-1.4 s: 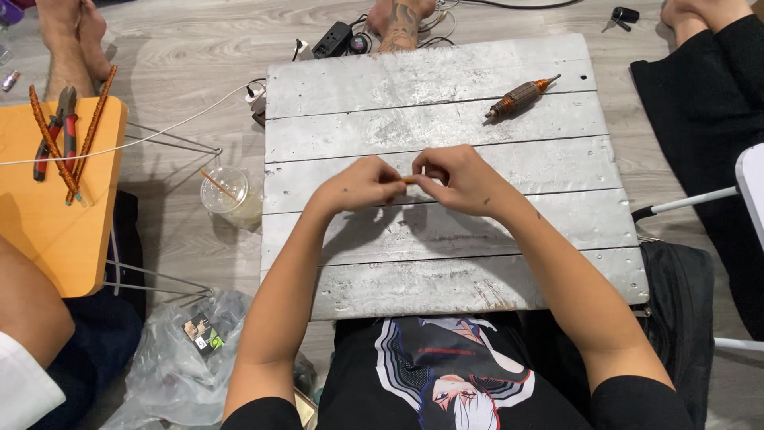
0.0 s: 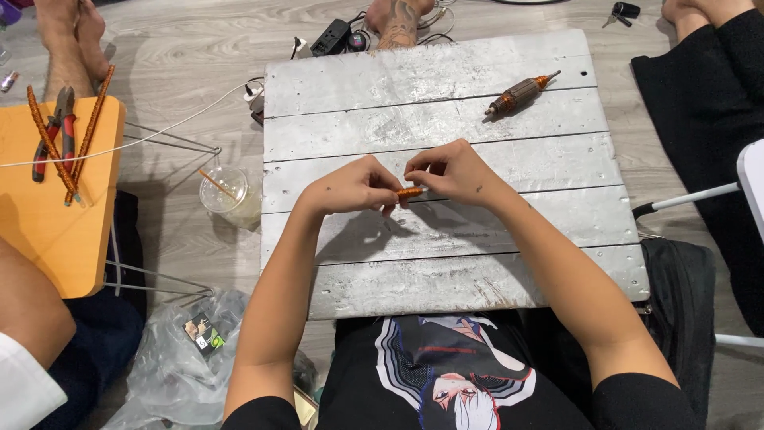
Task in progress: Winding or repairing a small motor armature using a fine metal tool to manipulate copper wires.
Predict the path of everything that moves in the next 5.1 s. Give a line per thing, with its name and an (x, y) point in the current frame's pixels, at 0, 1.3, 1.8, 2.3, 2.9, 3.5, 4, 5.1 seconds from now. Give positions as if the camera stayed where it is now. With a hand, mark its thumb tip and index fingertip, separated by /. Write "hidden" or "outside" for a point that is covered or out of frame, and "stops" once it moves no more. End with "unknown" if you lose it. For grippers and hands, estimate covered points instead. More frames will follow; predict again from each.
thin metal rod with copper wire winding: (406, 192) (410, 189) (398, 150) (414, 190) (397, 152) (401, 176) (406, 174) (411, 188)
left hand: (392, 199)/(405, 208) (404, 198)/(404, 205) (395, 162)/(398, 166) (407, 198)/(408, 204) (397, 164)/(395, 167) (398, 185)/(399, 191) (392, 184)/(405, 194) (398, 194)/(408, 197)
right hand: (416, 176)/(408, 172) (418, 177)/(415, 176) (418, 174)/(415, 169) (425, 171)/(425, 171) (418, 176)/(420, 176) (415, 185)/(414, 180) (417, 171)/(418, 170) (417, 171)/(417, 167)

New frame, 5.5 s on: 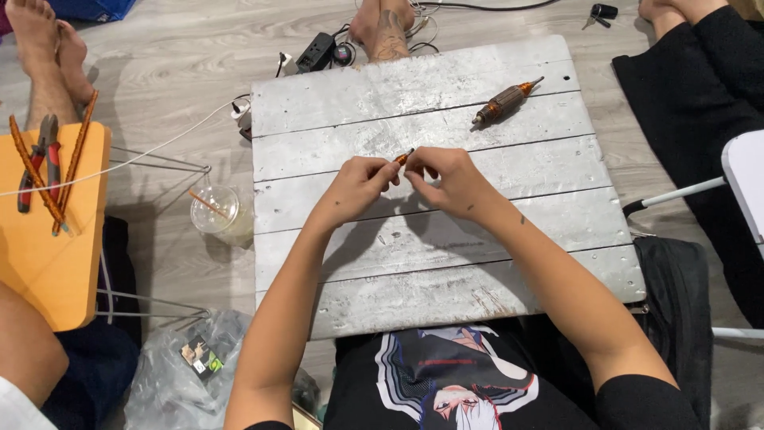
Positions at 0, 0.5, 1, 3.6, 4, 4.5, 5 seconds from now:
thin metal rod with copper wire winding: (400, 160) (397, 185) (395, 199) (379, 208) (379, 208) (379, 208) (367, 211)
black power adapter with cord: hidden hidden hidden hidden (578, 75) (562, 95) (588, 96)
left hand: (395, 168)/(398, 188) (390, 186)/(385, 194) (252, 130)/(258, 130) (427, 67)/(430, 34) (402, 169)/(402, 144) (407, 198)/(404, 174) (379, 225)/(368, 182)
right hand: (411, 174)/(408, 170) (403, 186)/(403, 180) (408, 196)/(409, 184) unknown

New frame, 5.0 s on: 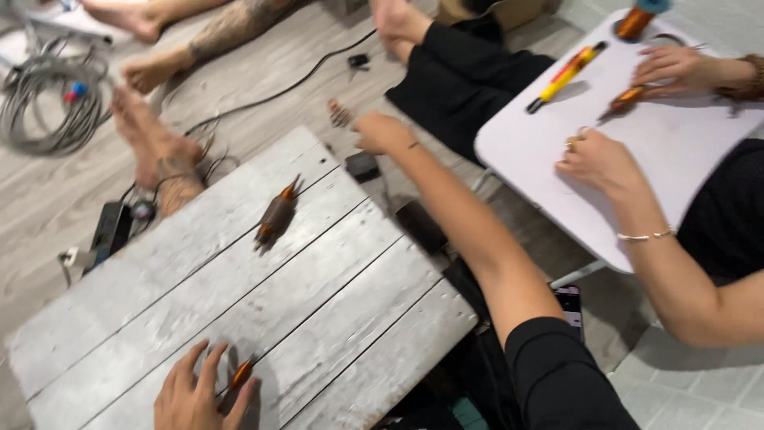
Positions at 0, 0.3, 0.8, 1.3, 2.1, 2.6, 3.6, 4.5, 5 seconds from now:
thin metal rod with copper wire winding: (239, 379) (229, 383) (234, 382) (229, 363) (182, 376) (235, 365) (208, 386) (244, 377) (263, 394)
left hand: (257, 387)/(225, 350) (243, 387)/(221, 368) (250, 384)/(246, 380) (230, 377)/(220, 352) (193, 393)/(184, 369) (250, 377)/(233, 369) (221, 395)/(202, 386) (256, 392)/(249, 385) (265, 402)/(240, 391)
right hand: (367, 146)/(360, 137) (226, 264)/(181, 247) (251, 373)/(216, 358) (254, 360)/(257, 358) (225, 383)/(230, 377) (242, 372)/(244, 366) (242, 377)/(247, 375) (247, 375)/(253, 368) (246, 363)/(247, 360)

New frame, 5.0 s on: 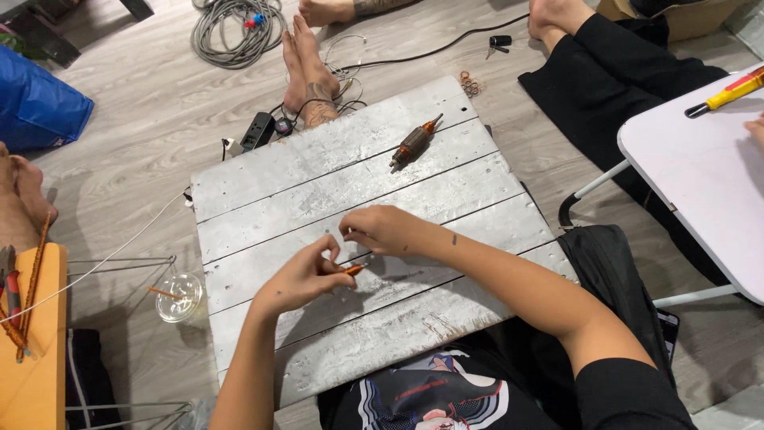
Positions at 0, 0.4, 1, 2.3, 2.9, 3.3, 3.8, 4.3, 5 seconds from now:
thin metal rod with copper wire winding: (349, 271) (316, 231) (332, 235) (343, 253) (344, 269) (319, 247) (323, 231) (326, 231) (333, 247)
left hand: (351, 275)/(334, 260) (326, 239)/(304, 227) (338, 245)/(322, 231) (347, 262)/(330, 245) (345, 278)/(315, 271) (327, 258)/(295, 257) (326, 241)/(305, 228) (329, 240)/(306, 230) (339, 256)/(320, 240)

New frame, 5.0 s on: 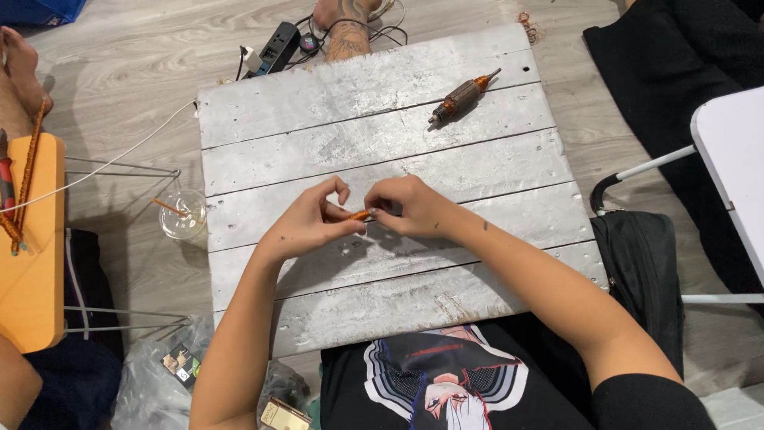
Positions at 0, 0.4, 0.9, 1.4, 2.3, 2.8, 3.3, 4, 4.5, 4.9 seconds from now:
thin metal rod with copper wire winding: (357, 216) (359, 206) (379, 232) (366, 228) (356, 210) (370, 232) (365, 240) (366, 240) (353, 210) (365, 226)
left hand: (361, 226)/(344, 206) (368, 218)/(350, 206) (374, 242)/(360, 235) (368, 238)/(349, 235) (360, 224)/(358, 217) (368, 244)/(371, 239) (363, 252)/(365, 249) (361, 252)/(362, 250) (353, 223)/(357, 226) (363, 238)/(364, 242)

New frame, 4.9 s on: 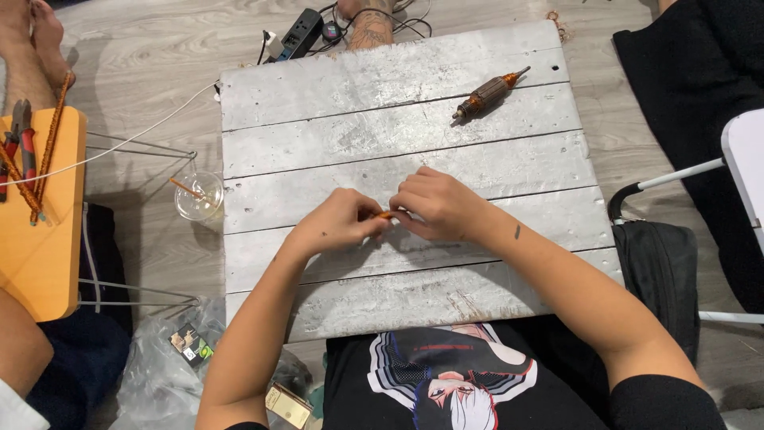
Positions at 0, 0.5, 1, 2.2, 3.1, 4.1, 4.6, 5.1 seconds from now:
thin metal rod with copper wire winding: (383, 215) (387, 213) (368, 180) (376, 202) (375, 197) (377, 196) (389, 232) (375, 198)
left hand: (380, 227)/(380, 232) (386, 222)/(389, 232) (370, 192)/(372, 204) (376, 213)/(380, 220) (377, 207)/(376, 216) (377, 206)/(381, 210) (389, 238)/(387, 246) (377, 204)/(379, 213)

